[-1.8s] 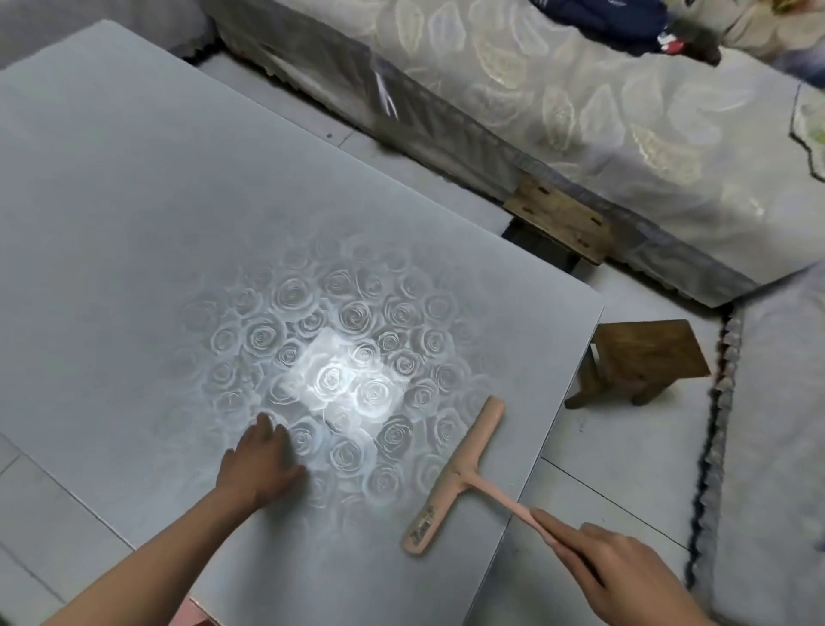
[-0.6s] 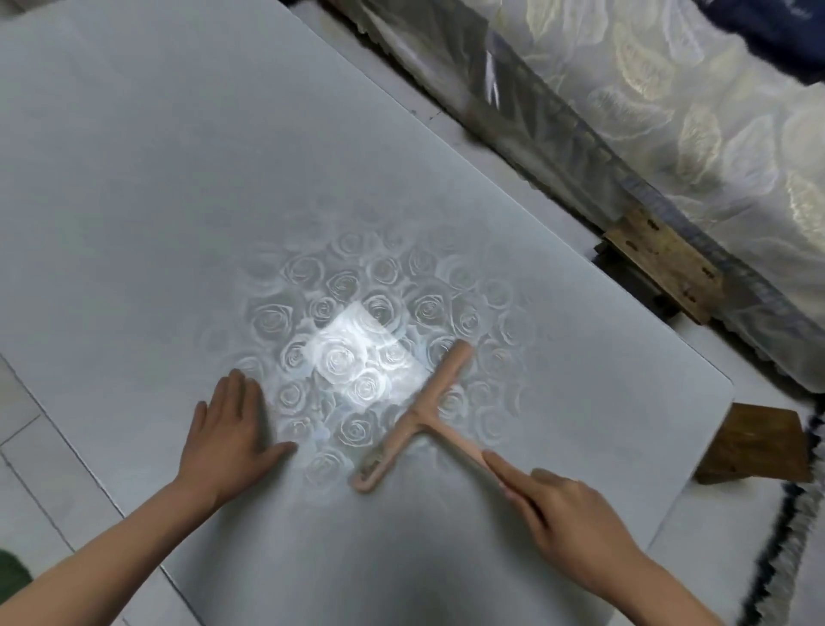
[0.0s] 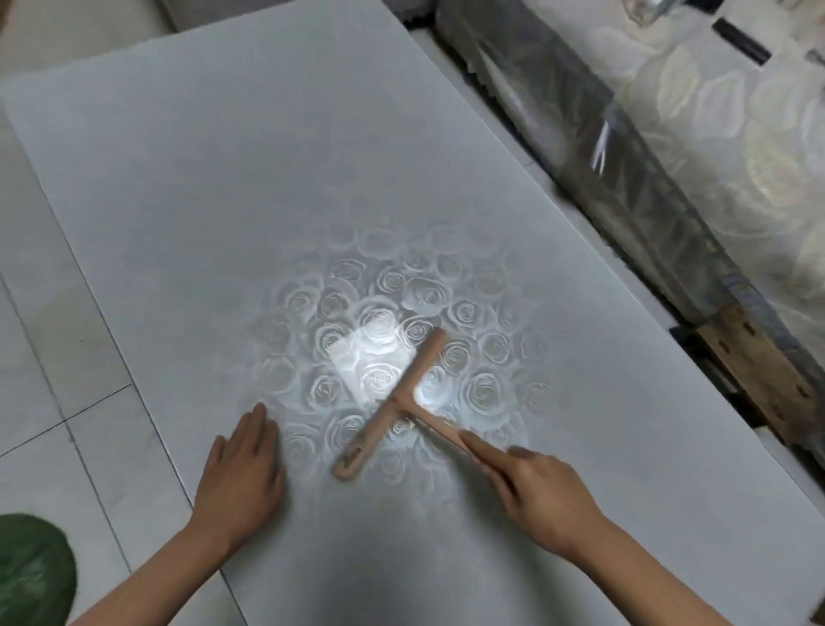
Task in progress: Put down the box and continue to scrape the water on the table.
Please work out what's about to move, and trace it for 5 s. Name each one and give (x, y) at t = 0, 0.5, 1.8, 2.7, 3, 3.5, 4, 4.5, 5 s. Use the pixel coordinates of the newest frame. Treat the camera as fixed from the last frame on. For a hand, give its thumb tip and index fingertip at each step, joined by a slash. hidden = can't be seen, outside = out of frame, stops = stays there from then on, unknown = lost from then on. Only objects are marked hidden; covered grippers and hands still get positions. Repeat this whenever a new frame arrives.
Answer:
pink squeegee: (405, 404) (374, 345) (512, 475) (712, 517) (765, 542) (716, 515) (696, 504) (661, 474) (591, 423)
left hand: (280, 458)/(273, 409) (235, 450)/(174, 412) (359, 489)/(355, 421) (583, 510)/(569, 475) (556, 507)/(562, 469) (542, 513)/(552, 455) (521, 507)/(517, 460) (483, 507)/(473, 463) (449, 505)/(447, 457)
right hand: (481, 460)/(458, 420) (459, 365)/(430, 339) (616, 558)/(587, 507) (779, 603)/(768, 547) outside outside/(789, 568) (777, 599)/(733, 537) (737, 529)/(697, 476) (649, 460)/(616, 421)

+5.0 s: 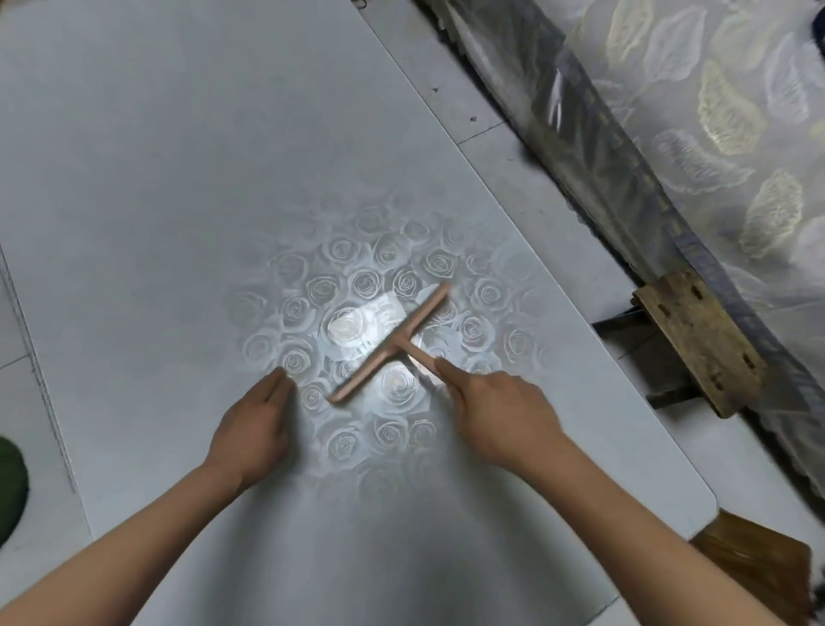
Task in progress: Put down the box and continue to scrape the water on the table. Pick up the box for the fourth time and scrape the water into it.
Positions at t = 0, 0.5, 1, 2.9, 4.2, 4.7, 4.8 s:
pink squeegee: (402, 343) (332, 310) (280, 302) (21, 346) outside outside outside
left hand: (276, 421)/(291, 381) (229, 411)/(228, 373) (186, 382)/(203, 358) (29, 438)/(45, 432) outside outside outside
right hand: (455, 383)/(431, 344) (379, 344)/(358, 311) (333, 337)/(314, 303) (77, 411)/(28, 356) outside outside outside

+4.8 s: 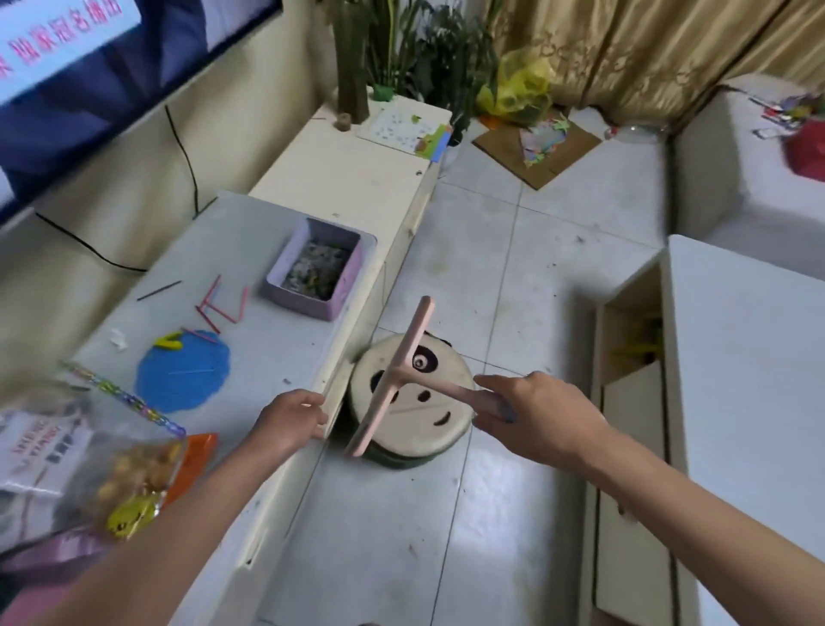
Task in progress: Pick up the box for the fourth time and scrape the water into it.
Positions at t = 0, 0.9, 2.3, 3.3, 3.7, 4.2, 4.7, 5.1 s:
pink squeegee: (406, 374) (410, 254) (687, 374) (820, 470) (738, 424) (729, 411) (718, 403) (717, 411)
purple rectangular box with scraps: (316, 267) (310, 269) (549, 326) (641, 401) (645, 394) (639, 394) (644, 389) (642, 388)
left hand: (319, 414)/(328, 404) (307, 285)/(306, 304) (535, 371)/(543, 363) (639, 441)/(647, 434) (651, 436)/(651, 423) (646, 433)/(644, 425) (650, 431)/(654, 423) (648, 433)/(654, 422)
right hand: (474, 408)/(480, 384) (460, 269)/(479, 265) (754, 423)/(780, 433) outside (804, 460)/(789, 441) (792, 439)/(775, 428) (780, 431)/(766, 420) (775, 433)/(758, 424)

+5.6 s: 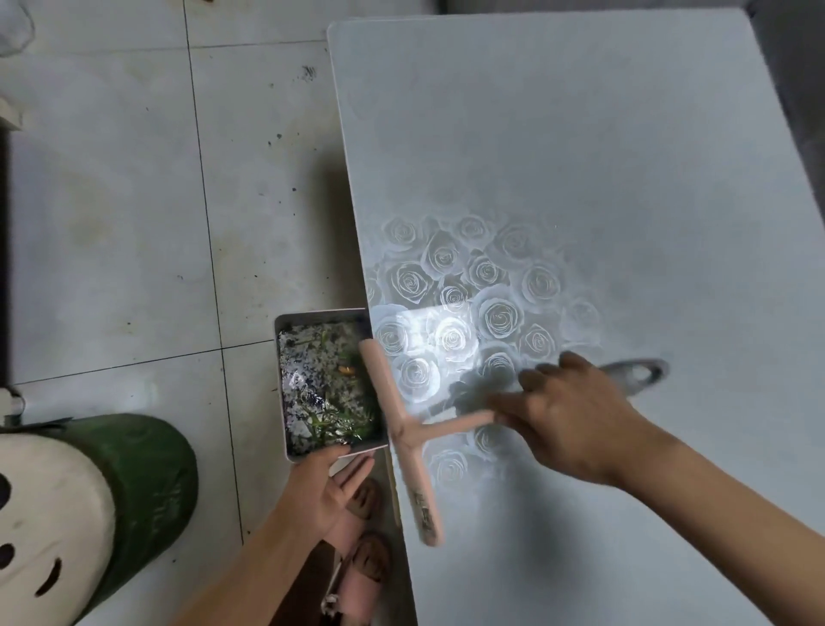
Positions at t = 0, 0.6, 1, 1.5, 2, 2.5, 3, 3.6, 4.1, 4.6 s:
pink squeegee: (416, 435) (463, 383) (535, 325) (452, 299) (398, 289) (457, 373) (608, 436) (639, 435) (484, 441) (412, 440)
purple rectangular box with scraps: (330, 383) (327, 382) (324, 358) (321, 347) (316, 344) (324, 356) (327, 376) (325, 377) (328, 377) (328, 383)
left hand: (352, 452)/(346, 431) (353, 453)/(347, 443) (349, 431)/(347, 412) (346, 415)/(341, 395) (344, 413)/(349, 400) (344, 422)/(352, 419) (347, 443)/(359, 436) (352, 445)/(360, 433) (350, 445)/(358, 434) (352, 455)/(356, 443)
right hand: (513, 430)/(501, 418) (547, 380)/(558, 383) (625, 326)/(638, 350) (538, 303)/(553, 319) (468, 317)/(480, 334) (526, 402)/(526, 404) (698, 467)/(709, 478) (763, 485)/(752, 480) (578, 481)/(590, 482) (504, 438)/(515, 443)

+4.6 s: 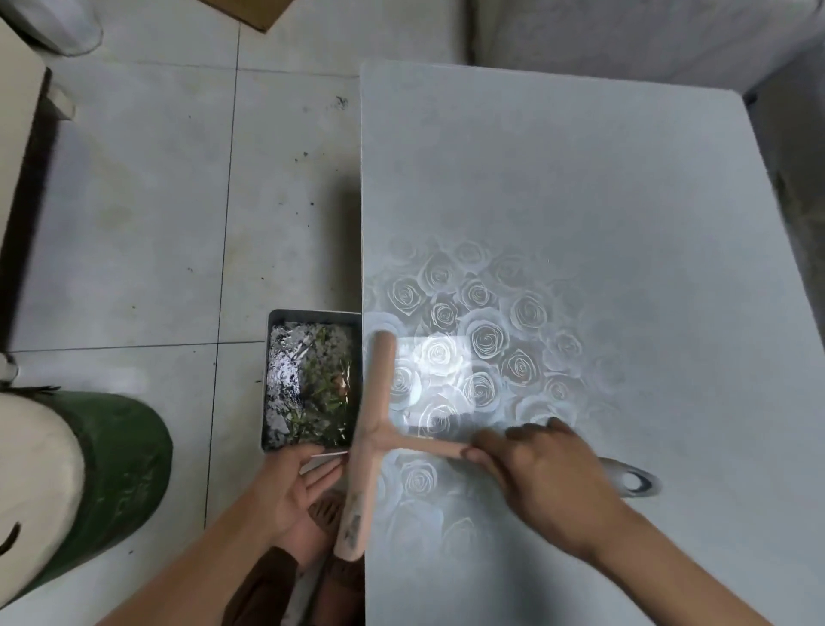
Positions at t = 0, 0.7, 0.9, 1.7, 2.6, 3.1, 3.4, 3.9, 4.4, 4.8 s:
pink squeegee: (384, 439) (414, 364) (372, 347) (400, 324) (439, 452) (369, 401) (280, 399) outside outside hidden
purple rectangular box with scraps: (313, 381) (318, 362) (314, 355) (334, 374) (333, 412) (313, 423) (268, 418) (35, 429) outside outside
left hand: (325, 454)/(331, 443) (326, 426)/(329, 409) (325, 413)/(325, 402) (323, 427)/(319, 401) (323, 494)/(328, 481) (301, 526)/(306, 512) (196, 551)/(201, 533) outside outside outside
right hand: (472, 448)/(482, 455) (486, 364)/(485, 370) (448, 341)/(450, 349) (461, 366)/(478, 379) (507, 534)/(483, 492) (427, 492)/(408, 465) (349, 524)/(327, 503) outside outside outside

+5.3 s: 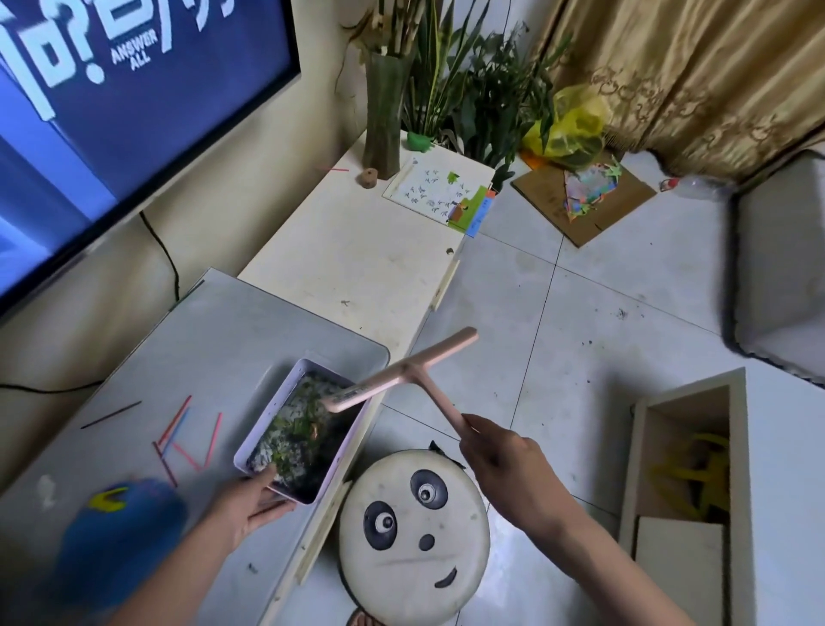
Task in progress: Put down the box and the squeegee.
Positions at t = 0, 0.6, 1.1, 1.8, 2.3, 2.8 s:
pink squeegee: (415, 372) (483, 347) (612, 285) (485, 224) (371, 232) (350, 239)
purple rectangular box with scraps: (302, 430) (307, 422) (245, 439) stops
left hand: (279, 472)/(278, 483) (356, 407)/(337, 373) (600, 327)/(614, 301) (474, 269)/(495, 258) (377, 271)/(387, 259) (383, 273)/(373, 261)
right hand: (468, 438)/(468, 452) (540, 435)/(527, 404) (670, 350)/(660, 333) (562, 274)/(559, 269) (430, 288)/(425, 278) (401, 284)/(392, 276)

